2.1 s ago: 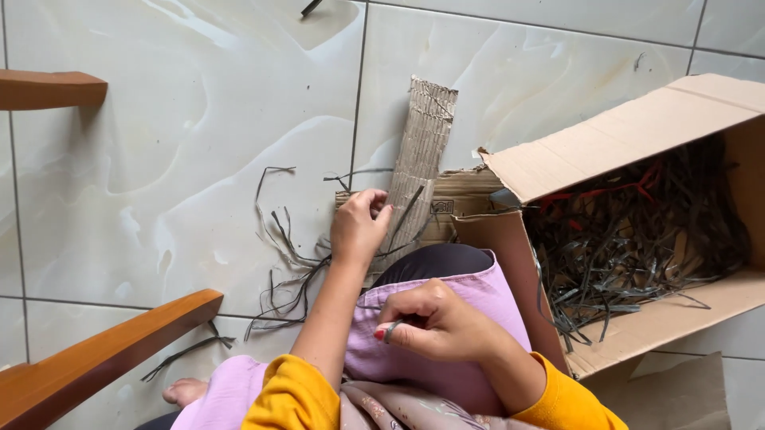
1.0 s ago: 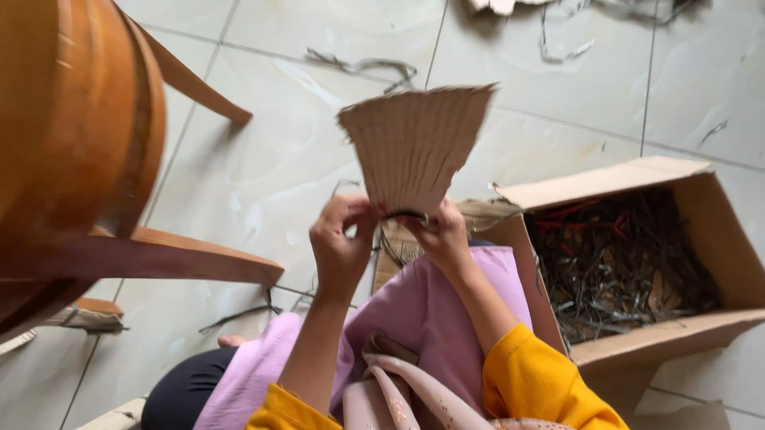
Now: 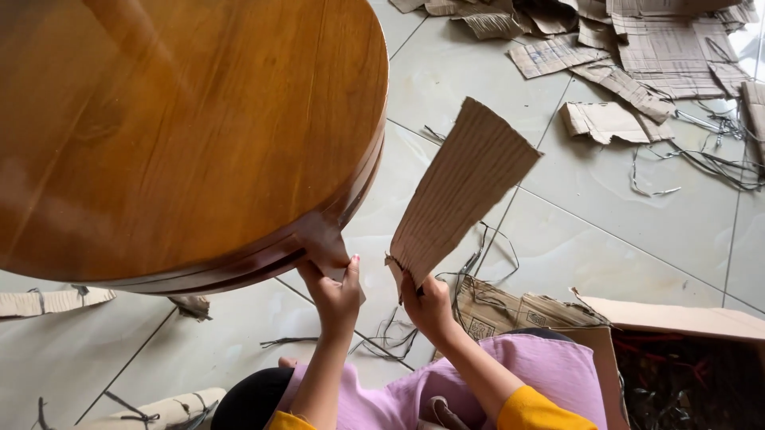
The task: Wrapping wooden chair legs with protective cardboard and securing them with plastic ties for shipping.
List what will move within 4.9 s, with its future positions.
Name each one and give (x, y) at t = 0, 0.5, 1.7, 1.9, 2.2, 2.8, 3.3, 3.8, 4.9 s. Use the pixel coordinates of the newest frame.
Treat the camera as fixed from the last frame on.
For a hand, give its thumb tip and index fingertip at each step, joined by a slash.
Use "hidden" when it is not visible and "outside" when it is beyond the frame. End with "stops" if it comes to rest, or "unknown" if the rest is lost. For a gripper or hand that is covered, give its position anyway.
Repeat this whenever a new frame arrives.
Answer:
corrugated cardboard strip: (457, 191) (424, 154) (382, 229) (372, 234) (378, 230) (382, 242) (382, 242) (379, 241) (381, 224)
dark plastic tie: (406, 284) (417, 263) (386, 239) (386, 236) (391, 233) (483, 274) (465, 192) (425, 193) (366, 237)
round wooden table: (185, 131) (218, 127) (244, 182) stops
left hand: (358, 258)/(303, 245) (391, 243)/(354, 207) (375, 242)/(362, 247) (384, 243)/(368, 253) (389, 241)/(368, 222) (390, 334)/(362, 298) (382, 313)/(366, 290) (353, 229)/(336, 222) (348, 246)/(353, 243)
right hand: (405, 273)/(408, 288) (413, 263)/(415, 234) (376, 252)/(394, 217) (378, 244)/(388, 214) (382, 243)/(390, 215) (479, 266)/(462, 244) (480, 200)/(471, 190) (413, 189)/(418, 205) (362, 242)/(375, 230)

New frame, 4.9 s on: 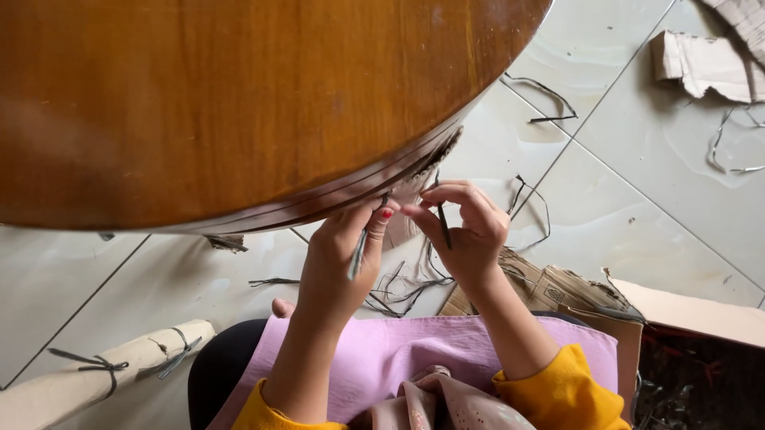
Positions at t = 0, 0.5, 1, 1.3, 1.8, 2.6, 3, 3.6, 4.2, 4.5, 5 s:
corrugated cardboard strip: (412, 191) (412, 191) (428, 167) (429, 173) (444, 178) (457, 166) stops
dark plastic tie: (412, 201) (427, 201) (459, 179) (467, 205) (448, 210) (463, 196) (451, 203) (452, 198) (457, 197) (460, 197) (463, 195)
left hand: (390, 209)/(395, 206) (403, 223)/(402, 217) (439, 203)/(460, 195) (450, 202)/(459, 197) (444, 203)/(453, 208) (436, 209)/(454, 216) (435, 216)/(433, 225) (428, 214)/(435, 224) (425, 213)/(436, 223) (436, 216)/(439, 223) (449, 227)/(452, 232)
right hand: (405, 206)/(424, 194) (416, 174)/(435, 196) (493, 197)/(466, 191) (475, 239)/(434, 227) (475, 202)/(464, 209) (464, 214)/(456, 205) (489, 181)/(458, 196) (479, 193)/(463, 180) (485, 192)/(487, 182) (504, 185)/(507, 185) (503, 179)/(503, 180)

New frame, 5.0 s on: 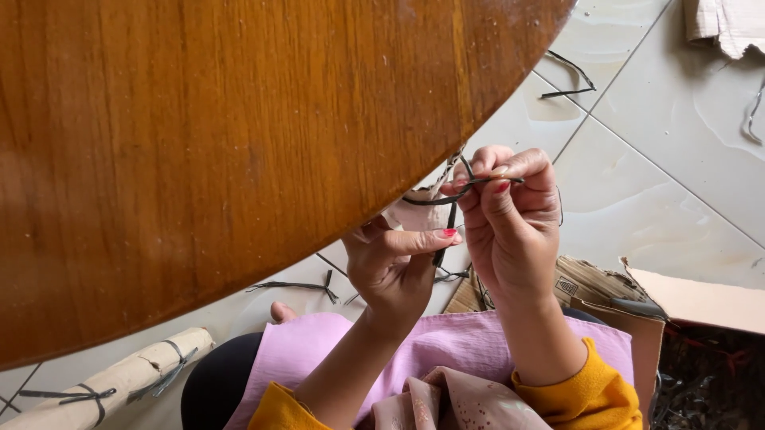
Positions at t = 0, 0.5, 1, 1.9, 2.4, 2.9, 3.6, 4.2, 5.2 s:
dark plastic tie: (457, 196) (440, 194) (438, 191) (433, 184) (433, 219) (421, 196) hidden hidden (434, 189)
left hand: (442, 233)/(446, 238) (385, 204)/(353, 183) (398, 204)/(366, 187) (411, 192)/(407, 199) (422, 197)/(418, 190) (411, 206)/(399, 186) (413, 193)/(360, 183) (408, 200)/(345, 185) (392, 209)/(355, 186)
right hand: (502, 178)/(502, 177) (483, 196)/(487, 193) (502, 193)/(468, 214) (488, 202)/(466, 219) (438, 217)/(437, 214) (444, 190)/(425, 208) (438, 198)/(424, 194) (446, 186)/(423, 198) (465, 178)/(492, 201)

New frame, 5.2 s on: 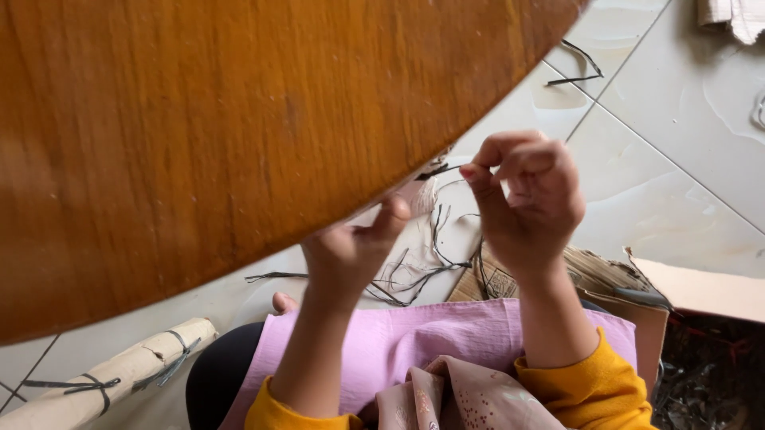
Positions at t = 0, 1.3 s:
dark plastic tie: (438, 171) (282, 132)
left hand: (397, 193)/(358, 169) (441, 215)/(437, 216)
right hand: (474, 162)/(503, 186) (501, 275)/(499, 268)

